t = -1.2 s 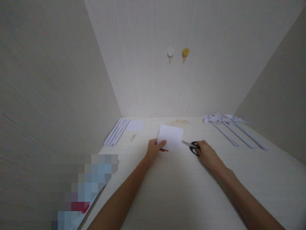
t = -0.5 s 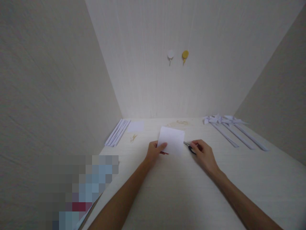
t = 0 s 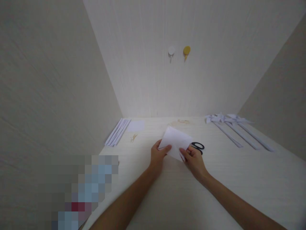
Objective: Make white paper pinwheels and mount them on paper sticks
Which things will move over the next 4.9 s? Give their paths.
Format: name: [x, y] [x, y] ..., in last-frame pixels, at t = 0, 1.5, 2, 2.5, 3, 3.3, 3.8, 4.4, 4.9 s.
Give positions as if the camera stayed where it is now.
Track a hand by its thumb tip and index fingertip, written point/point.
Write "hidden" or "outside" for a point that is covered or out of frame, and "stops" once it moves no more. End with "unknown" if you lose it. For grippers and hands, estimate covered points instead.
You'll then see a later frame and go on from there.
white paper square with diagonal cuts: [175, 144] [166, 138] [166, 138] [167, 139] [167, 139] [160, 136] [155, 133] [153, 133] [151, 134]
black-handled scissors: [194, 146] [194, 146] [194, 146] [194, 146] [194, 146] [190, 144] [191, 145] [184, 142] [176, 159]
left hand: [172, 145]/[168, 140] [170, 143]/[169, 145] [171, 144]/[169, 144] [172, 144]/[170, 144] [175, 147]/[173, 148] [169, 142]/[167, 144] [165, 139]/[163, 141] [162, 138]/[159, 140] [161, 138]/[159, 140]
right hand: [179, 149]/[179, 151] [173, 155]/[175, 153] [174, 153]/[174, 153] [174, 152]/[179, 152] [175, 152]/[183, 150] [191, 145]/[191, 146] [195, 148]/[196, 148] [185, 148]/[185, 154] [172, 161]/[182, 173]

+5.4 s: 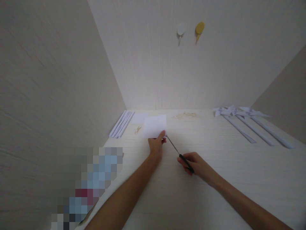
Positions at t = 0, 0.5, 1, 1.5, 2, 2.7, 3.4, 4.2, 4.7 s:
white paper square with diagonal cuts: [155, 127] [155, 126] [156, 126] [156, 126] [155, 126] [169, 129] [175, 131] [176, 131] [174, 131]
black-handled scissors: [180, 155] [180, 154] [181, 155] [180, 154] [180, 155] [194, 141] stops
left hand: [165, 131]/[163, 133] [166, 131]/[163, 133] [166, 131]/[164, 133] [166, 131]/[164, 133] [166, 131]/[164, 133] [179, 138]/[175, 141] [184, 141]/[179, 145] [184, 142]/[181, 141] [183, 140]/[178, 147]
right hand: [175, 159]/[186, 170] [175, 158]/[186, 168] [175, 158]/[186, 169] [175, 157]/[186, 169] [175, 160]/[186, 169] [181, 149]/[185, 148] [183, 146]/[187, 146] [185, 146]/[187, 146] [182, 147]/[186, 147]

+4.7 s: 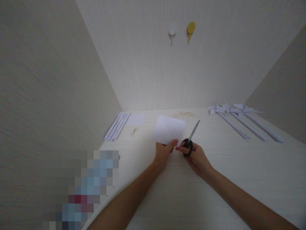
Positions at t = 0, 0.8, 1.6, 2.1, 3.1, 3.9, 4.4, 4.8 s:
left hand: [178, 140]/[173, 148] [156, 129]/[163, 132] [169, 134]/[165, 132] [180, 141]/[176, 134] [174, 137]/[172, 135] [175, 138]/[171, 133] [176, 138]/[173, 133] [177, 139]/[175, 136]

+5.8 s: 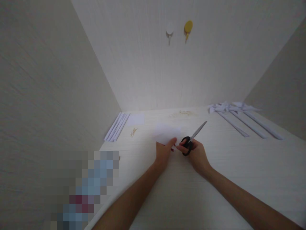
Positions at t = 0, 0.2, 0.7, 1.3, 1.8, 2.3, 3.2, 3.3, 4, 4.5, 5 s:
white paper square with diagonal cuts: [168, 135] [168, 136] [166, 136] [152, 132] [152, 132] [152, 132] [170, 133] [170, 133] [170, 134] [171, 134] [173, 137]
black-handled scissors: [191, 139] [191, 139] [191, 137] [180, 153] [179, 154] [179, 153] [189, 139] [190, 139] [191, 139] [191, 139] [193, 134]
left hand: [176, 138]/[174, 140] [176, 139]/[175, 141] [177, 139]/[175, 141] [162, 131]/[159, 132] [162, 132]/[159, 132] [162, 131]/[159, 132] [178, 140]/[175, 146] [179, 141]/[176, 146] [179, 141]/[176, 144] [180, 142]/[177, 142] unknown
right hand: [176, 146]/[182, 145] [176, 147]/[182, 145] [178, 144]/[183, 145] [175, 159]/[186, 166] [175, 160]/[187, 167] [174, 159]/[187, 167] [179, 148]/[181, 146] [179, 148]/[182, 145] [179, 149]/[183, 145] [179, 148]/[184, 146] [186, 147]/[190, 144]

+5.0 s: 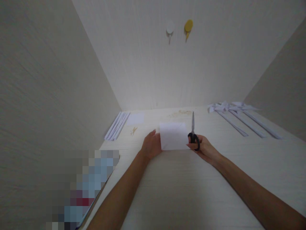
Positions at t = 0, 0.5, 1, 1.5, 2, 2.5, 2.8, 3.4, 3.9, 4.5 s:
white paper square with diagonal cuts: [174, 136] [173, 141] [172, 133] [172, 132] [168, 130] [168, 131] [169, 130] [170, 131] [153, 127] [151, 127]
black-handled scissors: [193, 133] [192, 135] [188, 135] [192, 134] [189, 137] [189, 136] [190, 137] [192, 135] [181, 148] [180, 152]
right hand: [186, 146]/[190, 143] [186, 148]/[190, 145] [177, 145]/[182, 145] [180, 142]/[185, 142] [175, 148]/[180, 146] [176, 145]/[181, 144] [177, 144]/[181, 144] [179, 141]/[183, 144] [176, 152]/[187, 161] [175, 157]/[187, 165]

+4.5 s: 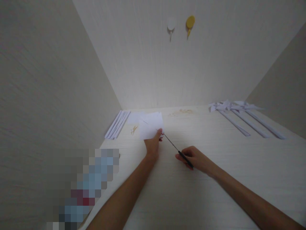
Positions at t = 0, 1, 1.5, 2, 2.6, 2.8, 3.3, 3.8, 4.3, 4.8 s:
white paper square with diagonal cuts: [151, 126] [151, 126] [151, 126] [149, 126] [170, 132] stops
black-handled scissors: [179, 152] [179, 152] [179, 151] [179, 151] [187, 138] stops
left hand: [161, 129]/[159, 131] [162, 129]/[160, 131] [162, 129]/[159, 131] [160, 129]/[158, 131] [177, 139]/[176, 139] stops
right hand: [174, 157]/[187, 165] [174, 156]/[187, 165] [174, 156]/[187, 165] [175, 156]/[186, 163] [178, 144]/[179, 147] [179, 143]/[181, 148] [178, 143]/[181, 149] [178, 144]/[181, 149] [179, 143]/[182, 148] [180, 141]/[183, 149]

